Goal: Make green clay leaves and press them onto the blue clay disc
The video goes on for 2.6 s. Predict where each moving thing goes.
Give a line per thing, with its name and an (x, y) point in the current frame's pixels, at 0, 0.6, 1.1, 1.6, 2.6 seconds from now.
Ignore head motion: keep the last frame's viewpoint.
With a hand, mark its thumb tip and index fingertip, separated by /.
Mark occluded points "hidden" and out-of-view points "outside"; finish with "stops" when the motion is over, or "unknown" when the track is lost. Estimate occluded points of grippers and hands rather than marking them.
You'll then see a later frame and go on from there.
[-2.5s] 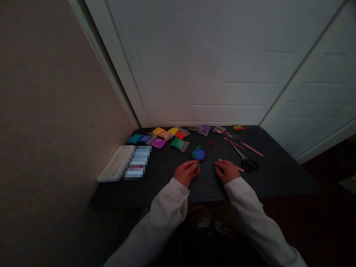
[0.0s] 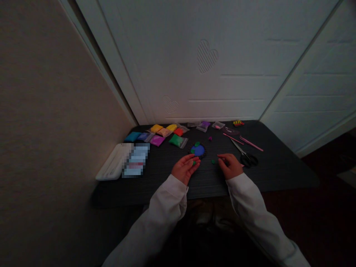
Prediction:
round green clay piece: (194, 162) (190, 162) (197, 165) (212, 170) hidden
left hand: (195, 161)/(193, 155) (195, 158)/(191, 143) (176, 147)/(191, 135) unknown
right hand: (220, 159)/(217, 156) (235, 145)/(232, 134) (183, 182)/(202, 150) (243, 180)/(264, 139) (252, 180)/(263, 135)

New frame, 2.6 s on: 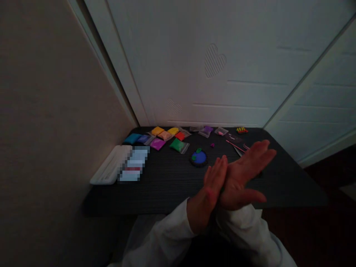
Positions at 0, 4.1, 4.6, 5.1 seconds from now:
left hand: (213, 189)/(226, 162) (194, 169)/(214, 162) unknown
right hand: (267, 209)/(278, 154) (199, 183)/(209, 158) unknown

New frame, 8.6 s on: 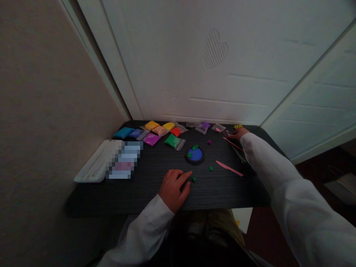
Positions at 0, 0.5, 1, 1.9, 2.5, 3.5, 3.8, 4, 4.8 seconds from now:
clear plastic protractor: (230, 134) (229, 133) (220, 145) (194, 177) (193, 176) (193, 179) stops
left hand: (188, 183)/(193, 172) (187, 181)/(191, 172) (180, 176)/(183, 170) (187, 179)/(187, 172) (191, 182)/(187, 170) (193, 185)/(187, 172) stops

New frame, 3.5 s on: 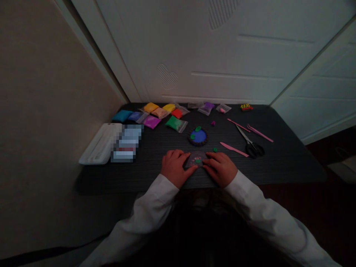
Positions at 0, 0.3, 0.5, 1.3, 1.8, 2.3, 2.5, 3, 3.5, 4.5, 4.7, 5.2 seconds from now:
round green clay piece: (198, 161) (198, 161) (198, 161) (198, 161) (199, 162) (200, 164) (201, 166) (200, 167) (203, 153) (199, 149) (202, 156) (201, 156)
clear plastic protractor: (196, 159) (196, 160) (197, 160) (196, 161) (199, 160) (203, 167) (202, 169) (200, 164) (173, 152) (172, 142) stops
left hand: (196, 166)/(190, 154) (196, 166)/(190, 154) (196, 166)/(190, 154) (196, 168)/(191, 155) (190, 163)/(191, 159) (192, 162)/(196, 163) (194, 164)/(198, 164) (194, 165)/(197, 163) (169, 147)/(161, 141) (195, 149)/(197, 147) (200, 156)/(202, 150) (196, 162)/(202, 155)
right hand: (206, 167)/(204, 162) (206, 167)/(204, 163) (205, 167)/(203, 163) (204, 169)/(202, 162) (212, 161)/(205, 155) (215, 162)/(213, 151) (212, 170)/(209, 156) (206, 171)/(204, 166) (208, 158)/(205, 154) (207, 149)/(203, 142) (222, 149)/(219, 143) (233, 153)/(233, 145)

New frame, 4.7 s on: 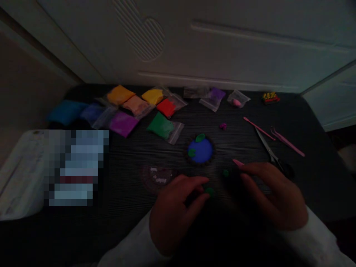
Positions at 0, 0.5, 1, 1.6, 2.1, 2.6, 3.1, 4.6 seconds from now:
round green clay piece: (209, 191) (205, 184) (207, 185) (205, 185) (205, 185) (205, 185) (205, 185) (209, 185)
pink plastic clay knife: (239, 164) (243, 166) (250, 162) (243, 157) (220, 180) (214, 183) (213, 184) (215, 186)
left hand: (206, 195)/(209, 182) (199, 198)/(209, 186) (197, 197)/(206, 181) (181, 184)/(182, 170) (187, 191)/(195, 182) (199, 199)/(207, 189) (199, 200)/(206, 189) (209, 199)/(215, 192)
right hand: (243, 183)/(237, 171) (250, 174)/(251, 161) (254, 169)/(254, 164) (235, 160)/(232, 153) (233, 187)/(222, 176) (224, 190)/(216, 185) (223, 191)/(215, 184) (228, 193)/(218, 187)

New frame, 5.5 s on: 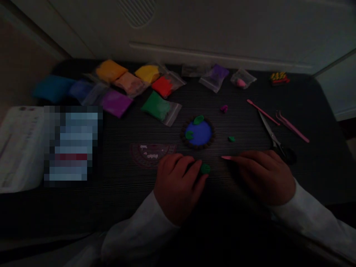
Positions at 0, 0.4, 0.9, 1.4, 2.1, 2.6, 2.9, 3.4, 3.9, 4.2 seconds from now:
round green clay piece: (205, 169) (207, 169) (206, 167) (205, 167) (208, 168) (208, 168) (211, 176) (206, 177) (206, 193) (209, 199)
pink plastic clay knife: (228, 158) (223, 165) (214, 166) (213, 167) (218, 165) (245, 139) (255, 151) stops
black-handled scissors: (277, 143) (277, 143) (277, 143) (277, 143) (277, 143) (277, 143) (277, 145) (297, 163) (279, 236) (277, 245)
left hand: (202, 175)/(202, 162) (206, 175)/(207, 163) (203, 174)/(206, 169) (203, 175)/(206, 170) (203, 175)/(207, 169) (205, 174)/(205, 163) (209, 178)/(213, 173) (201, 180)/(206, 167) (200, 200)/(200, 184) (203, 204)/(204, 192)
right hand: (240, 167)/(232, 157) (235, 174)/(227, 165) (226, 171)/(218, 165) (224, 169)/(216, 165) (231, 167)/(222, 163) (253, 147)/(251, 140) (281, 157)/(283, 147) (311, 183)/(307, 163) outside/(277, 229) outside/(277, 234)

